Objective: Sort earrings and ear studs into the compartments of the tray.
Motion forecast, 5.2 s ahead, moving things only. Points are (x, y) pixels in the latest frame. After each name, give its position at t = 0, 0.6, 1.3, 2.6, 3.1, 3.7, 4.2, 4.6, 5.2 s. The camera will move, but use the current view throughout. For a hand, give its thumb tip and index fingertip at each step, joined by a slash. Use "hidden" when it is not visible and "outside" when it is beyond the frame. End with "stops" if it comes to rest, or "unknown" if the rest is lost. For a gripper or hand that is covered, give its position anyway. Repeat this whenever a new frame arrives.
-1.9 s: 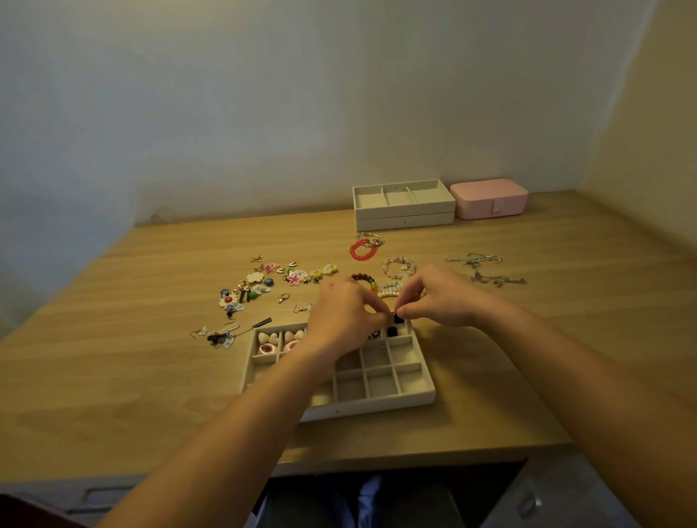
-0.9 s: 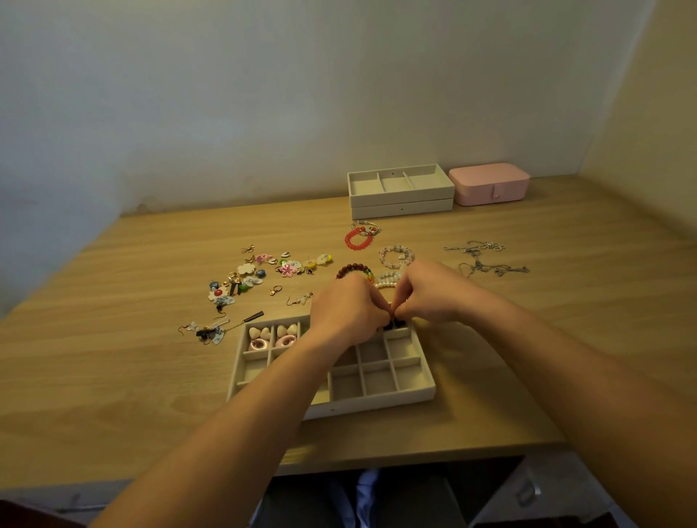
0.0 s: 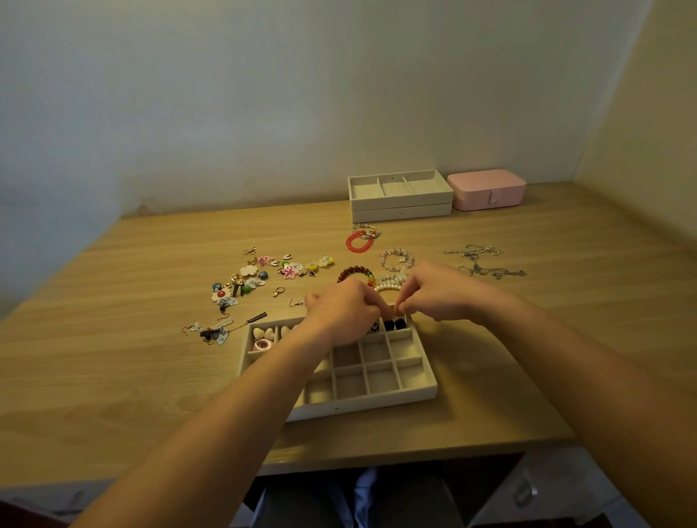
white flower earring with blue bead: (253, 272) (253, 272) (253, 272) (269, 270) (254, 298) (260, 354) (263, 365) (261, 374) (263, 373)
left hand: (376, 303)/(396, 313) (356, 295)/(372, 304) (217, 280)/(226, 271) (269, 275)/(263, 267) (246, 306)/(247, 293) (241, 348)/(242, 344) (249, 359)/(250, 354) (241, 370)/(265, 368) (244, 366)/(264, 367)
right hand: (400, 304)/(390, 311) (368, 285)/(359, 292) (281, 268)/(260, 263) (276, 254)/(269, 252) (257, 302)/(256, 286) (258, 355)/(251, 347) (261, 367)/(251, 363) (256, 357)/(250, 364) (257, 357)/(257, 357)

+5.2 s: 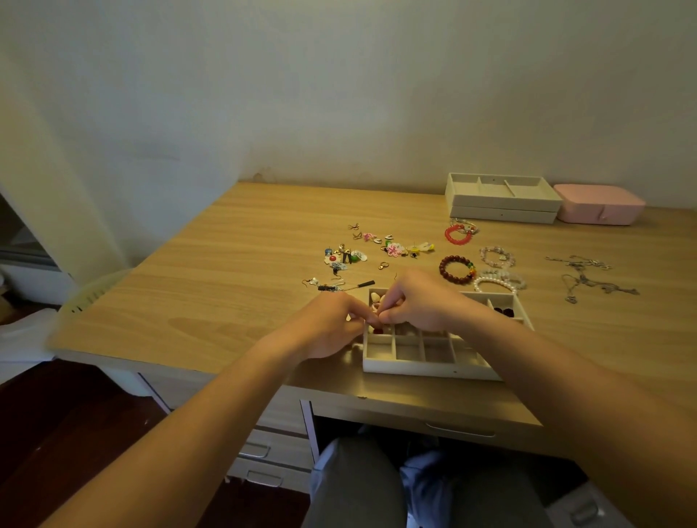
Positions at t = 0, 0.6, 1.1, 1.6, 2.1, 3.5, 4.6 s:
white flower earring with blue bead: (331, 257) (331, 257) (331, 257) (331, 257) (325, 249) (383, 247) (378, 319)
left hand: (363, 319)/(379, 324) (368, 316)/(382, 325) (354, 305)/(368, 309) (319, 252)/(328, 247) (333, 251)/(331, 248) (366, 242)/(372, 225) (372, 314)/(376, 298)
right hand: (375, 314)/(372, 314) (374, 317)/(380, 314) (382, 291)/(382, 301) (356, 245)/(355, 252) (356, 236)/(354, 243) (386, 254)/(378, 244) (381, 320)/(380, 319)

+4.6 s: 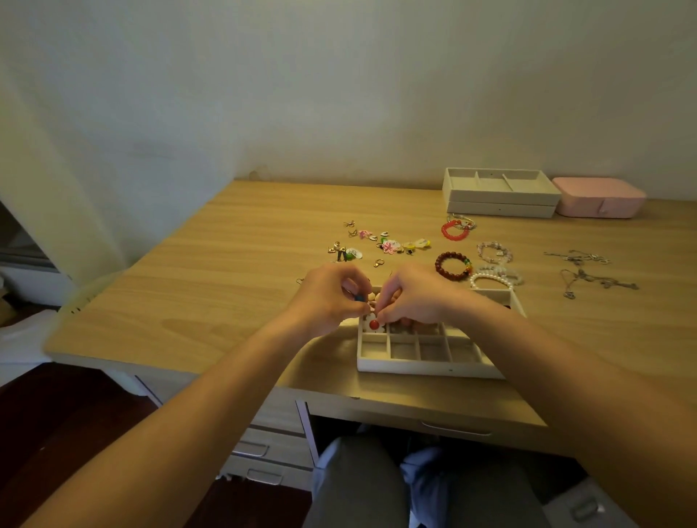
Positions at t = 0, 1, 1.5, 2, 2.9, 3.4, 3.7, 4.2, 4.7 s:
left hand: (366, 313)/(370, 297) (358, 314)/(368, 299) (361, 316)/(369, 303) (367, 317)/(375, 308) (350, 314)/(367, 310) (370, 326)/(374, 326) (374, 317)/(368, 324) (370, 309)/(366, 307) (373, 322)/(377, 309)

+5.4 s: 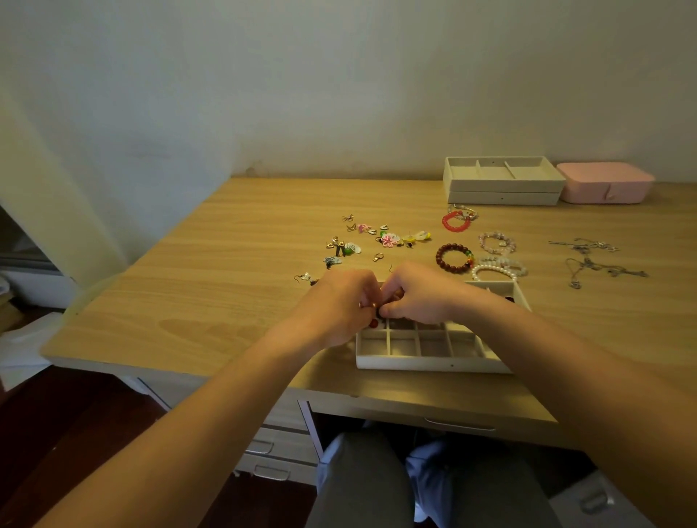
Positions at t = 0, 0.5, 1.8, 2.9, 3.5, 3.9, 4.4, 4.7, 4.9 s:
patterned earring with black tassel: (333, 261) (333, 261) (333, 261) (333, 261) (333, 261) (338, 256) (357, 237) (369, 237) (376, 239)
left hand: (369, 314)/(379, 303) (376, 313)/(374, 307) (371, 311)/(369, 303) (348, 295)/(354, 295) (328, 256)/(326, 254) (334, 251)/(327, 255) (352, 220)/(356, 225) (366, 220)/(370, 225) (375, 227)/(374, 227)
right hand: (377, 309)/(375, 314) (377, 307)/(371, 310) (386, 300)/(379, 305) (382, 286)/(375, 292) (361, 253)/(340, 251) (350, 245)/(332, 242) (356, 231)/(349, 211) (369, 229)/(366, 225) (377, 226)/(373, 223)

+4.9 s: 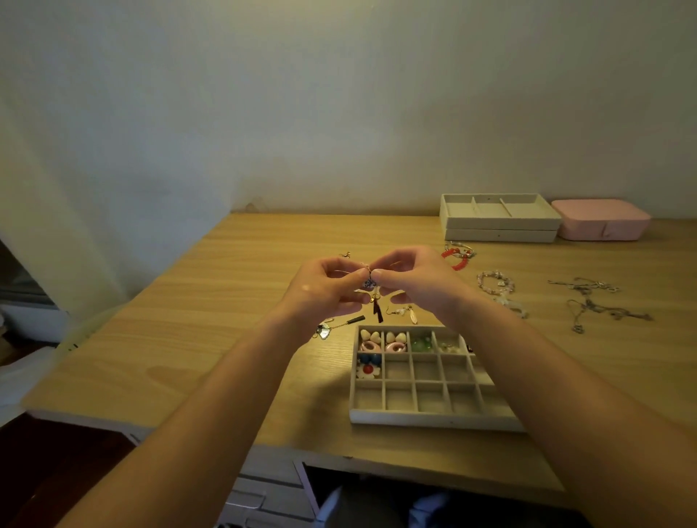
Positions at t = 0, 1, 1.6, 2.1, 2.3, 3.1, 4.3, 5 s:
patterned earring with black tassel: (370, 286) (393, 290) (387, 309) (378, 328) (378, 337) (387, 350) (390, 358) (397, 367)
left hand: (369, 274)/(369, 273) (370, 274)/(373, 266) (368, 285)/(372, 284) (360, 300)/(364, 300) (367, 308)/(370, 308) (382, 321)/(383, 322) (388, 332)/(391, 332) (391, 345)/(398, 346)
right hand: (371, 272)/(367, 269) (412, 313)/(404, 311) (416, 332)/(402, 332) (405, 353)/(407, 351) (399, 360)/(402, 361) (398, 356)/(395, 360) (393, 349)/(396, 354) (405, 361)/(408, 361)

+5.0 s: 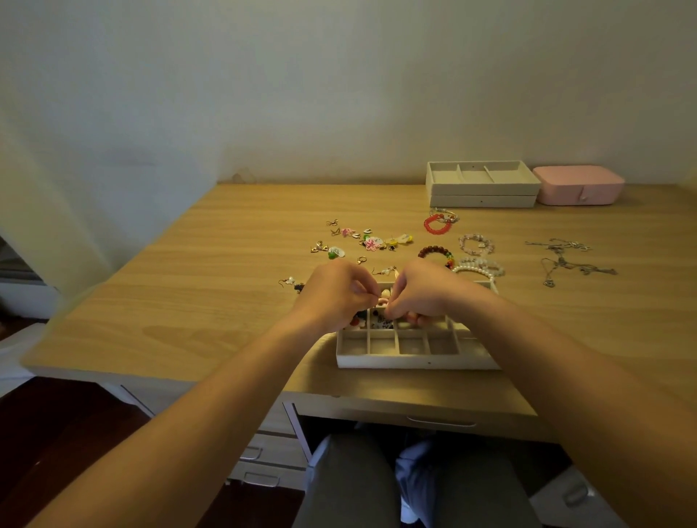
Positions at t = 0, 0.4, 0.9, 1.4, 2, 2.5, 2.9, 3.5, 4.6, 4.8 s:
patterned earring with black tassel: (298, 286) (298, 286) (298, 286) (298, 286) (298, 286) (298, 286) (306, 280) (305, 273) (347, 240) (356, 243)
left hand: (376, 299)/(382, 298) (378, 298)/(383, 298) (376, 304)/(377, 304) (376, 306)/(380, 305) (363, 297)/(370, 307) (296, 272)/(309, 269) (314, 283)/(310, 281) (318, 259)/(317, 257) (346, 258)/(352, 237) (357, 253)/(357, 243)
right hand: (389, 314)/(392, 314) (388, 312)/(385, 313) (387, 318)/(389, 315) (395, 308)/(379, 310) (392, 304)/(378, 312) (358, 258)/(344, 266) (343, 243)/(335, 247) (336, 255)/(314, 249) (355, 245)/(349, 249) (357, 242)/(351, 248)

